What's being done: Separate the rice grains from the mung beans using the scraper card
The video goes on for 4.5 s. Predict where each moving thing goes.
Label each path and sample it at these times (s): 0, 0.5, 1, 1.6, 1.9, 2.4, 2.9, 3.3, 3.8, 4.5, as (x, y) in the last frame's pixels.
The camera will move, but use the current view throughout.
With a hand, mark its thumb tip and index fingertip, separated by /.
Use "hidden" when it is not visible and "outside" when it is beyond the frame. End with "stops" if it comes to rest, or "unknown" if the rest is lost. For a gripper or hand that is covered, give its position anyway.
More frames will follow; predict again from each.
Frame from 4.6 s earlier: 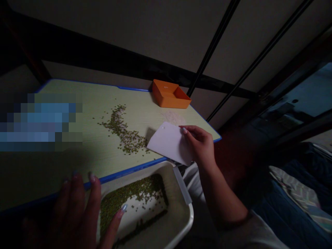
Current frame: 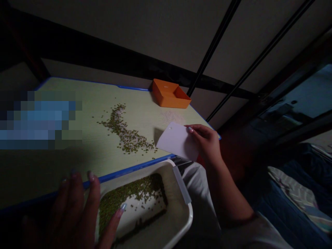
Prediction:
white plastic scraper card: (178, 141) (180, 145) (178, 146) (177, 147) (176, 148) (180, 148) (180, 146) (178, 146) (175, 147) (172, 145)
left hand: (114, 211)/(98, 183) (114, 210)/(98, 182) (113, 208)/(99, 181) (114, 209)/(99, 182) (110, 209)/(97, 183) (104, 214)/(95, 184) (105, 213)/(96, 181) (103, 213)/(96, 181) stops
right hand: (187, 129)/(185, 129) (188, 132)/(186, 132) (187, 133)/(185, 133) (187, 134)/(186, 134) (185, 136)/(183, 134) (190, 135)/(189, 134) (189, 134)/(188, 133) (188, 133)/(186, 133) (185, 134)/(183, 133) (182, 131)/(180, 131)

